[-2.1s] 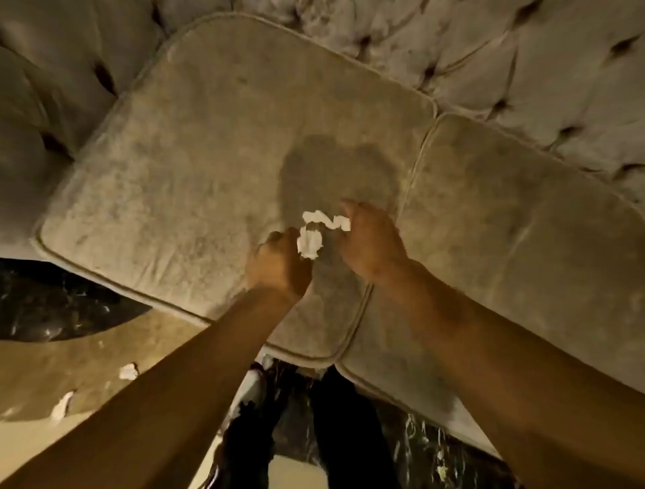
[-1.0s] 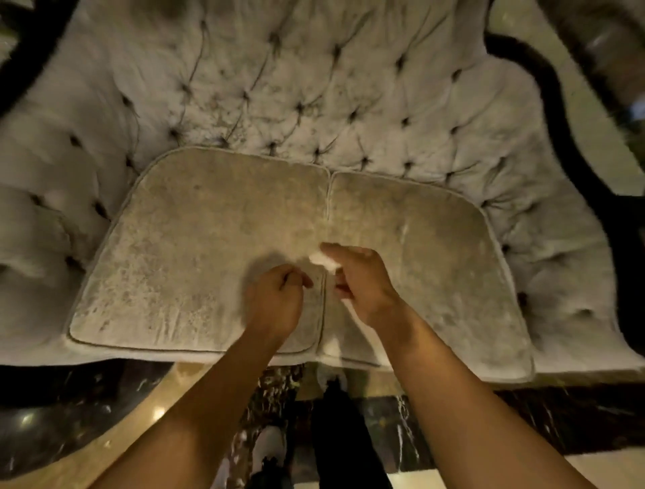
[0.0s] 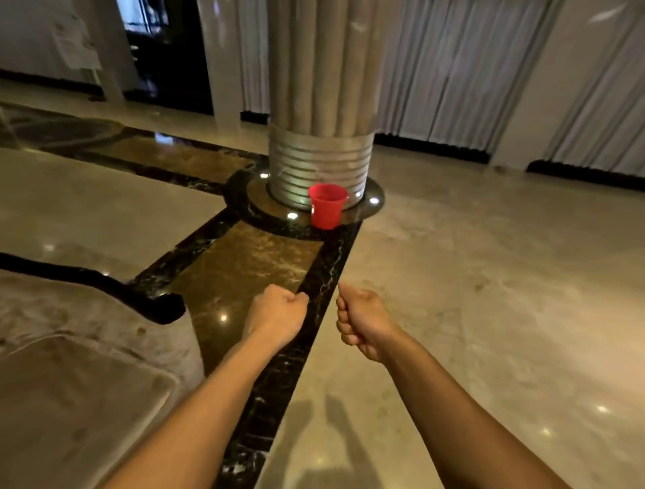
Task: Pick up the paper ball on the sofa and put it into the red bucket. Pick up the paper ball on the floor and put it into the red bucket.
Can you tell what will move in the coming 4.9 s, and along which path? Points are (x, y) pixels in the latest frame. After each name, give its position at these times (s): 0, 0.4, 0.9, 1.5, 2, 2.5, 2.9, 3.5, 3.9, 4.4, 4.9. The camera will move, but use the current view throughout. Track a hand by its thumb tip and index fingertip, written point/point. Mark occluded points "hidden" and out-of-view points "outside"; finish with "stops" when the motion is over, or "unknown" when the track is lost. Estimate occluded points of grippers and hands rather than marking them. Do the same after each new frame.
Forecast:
left hand: (302, 292)/(296, 322) (350, 214)/(346, 234) (361, 165)/(358, 174) (346, 142)/(344, 146) (332, 137)/(330, 140) (328, 147)/(322, 146) (326, 151)/(324, 154) (282, 134)/(284, 134) (267, 161)/(274, 163) (234, 210)/(238, 219) (120, 372)/(121, 392)
right hand: (341, 281)/(342, 305) (374, 210)/(377, 233) (379, 167)/(385, 174) (359, 140)/(363, 145) (339, 138)/(341, 142) (335, 145)/(335, 144) (340, 150)/(339, 151) (284, 136)/(289, 137) (258, 151)/(256, 152) (219, 201)/(198, 211) (114, 342)/(95, 364)

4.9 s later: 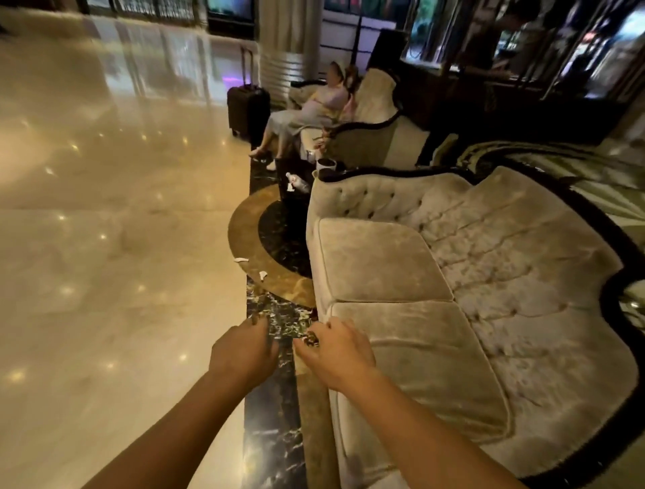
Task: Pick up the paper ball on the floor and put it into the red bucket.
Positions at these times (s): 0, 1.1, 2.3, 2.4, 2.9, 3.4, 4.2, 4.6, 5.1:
long white paper scrap: (241, 260) (241, 260) (245, 248) (245, 237) (249, 154) (298, 138) outside hidden hidden
white paper wad with tail: (262, 274) (262, 274) (259, 256) (260, 245) (265, 161) (316, 151) outside hidden hidden
left hand: (280, 336)/(268, 330) (229, 198)/(225, 197) (244, 252)/(243, 249) (245, 240)/(245, 237) (253, 152)/(248, 158) (300, 138)/(301, 143) outside outside unknown
right hand: (295, 337)/(312, 335) (252, 188)/(260, 188) (259, 258)/(257, 255) (259, 247)/(258, 243) (262, 168)/(259, 163) (305, 155)/(308, 151) outside unknown

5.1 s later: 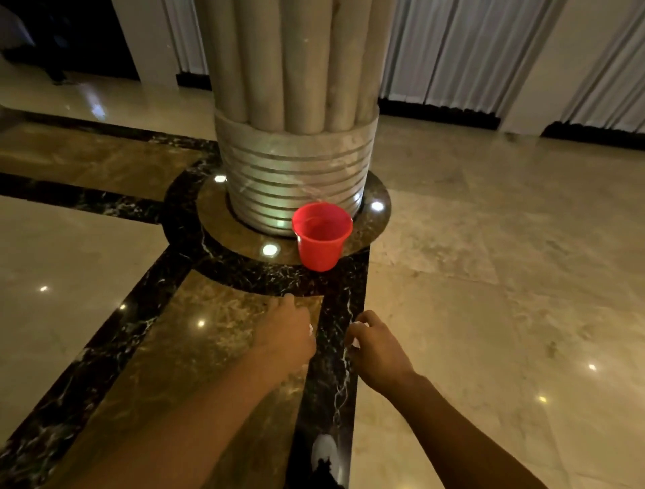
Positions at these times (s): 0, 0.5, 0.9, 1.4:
long white paper scrap: (311, 330) (318, 198) (322, 164) hidden
white paper wad with tail: (357, 331) (342, 195) (338, 166) (327, 166)
left hand: (312, 330)/(303, 320) (317, 200)/(311, 200) (320, 165)/(317, 167) (314, 169)/(309, 166)
right hand: (353, 347)/(347, 343) (345, 201)/(338, 197) (341, 165)/(335, 165) (339, 164)/(332, 156)

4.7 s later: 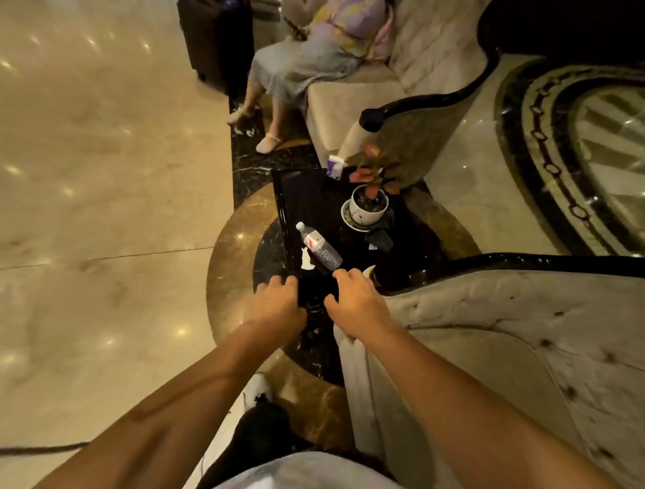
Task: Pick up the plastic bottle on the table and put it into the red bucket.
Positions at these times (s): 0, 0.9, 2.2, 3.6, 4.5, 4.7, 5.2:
clear plastic bottle: (319, 247) (313, 242) (377, 373) hidden hidden hidden hidden
left hand: (302, 308)/(294, 289) (308, 267)/(306, 246) (335, 310)/(348, 319) unknown
right hand: (329, 293)/(335, 278) (314, 256)/(324, 242) (313, 385)/(368, 404) unknown

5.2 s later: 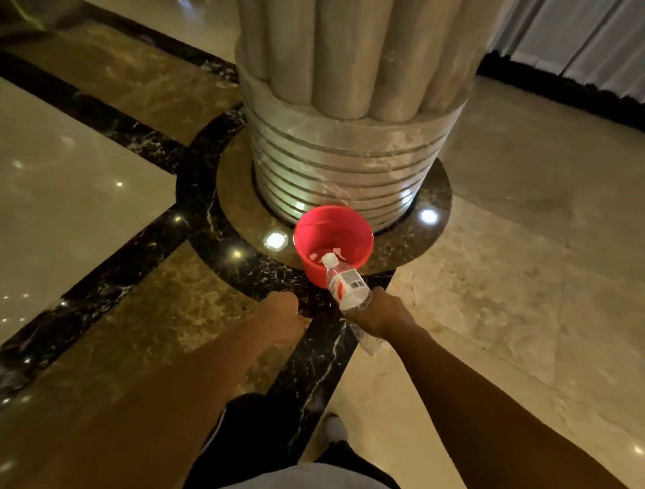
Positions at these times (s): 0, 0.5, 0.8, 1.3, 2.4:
clear plastic bottle: (350, 292) (347, 229) (353, 224) (350, 230) (324, 236)
left hand: (301, 316)/(292, 318) (297, 212)/(288, 213) (316, 200)/(309, 203) (309, 219)/(305, 215) (304, 252)/(301, 254)
right hand: (341, 312)/(364, 298) (335, 222)/(353, 226) (345, 212)/(356, 219) (340, 219)/(353, 228) (341, 259)/(346, 258)

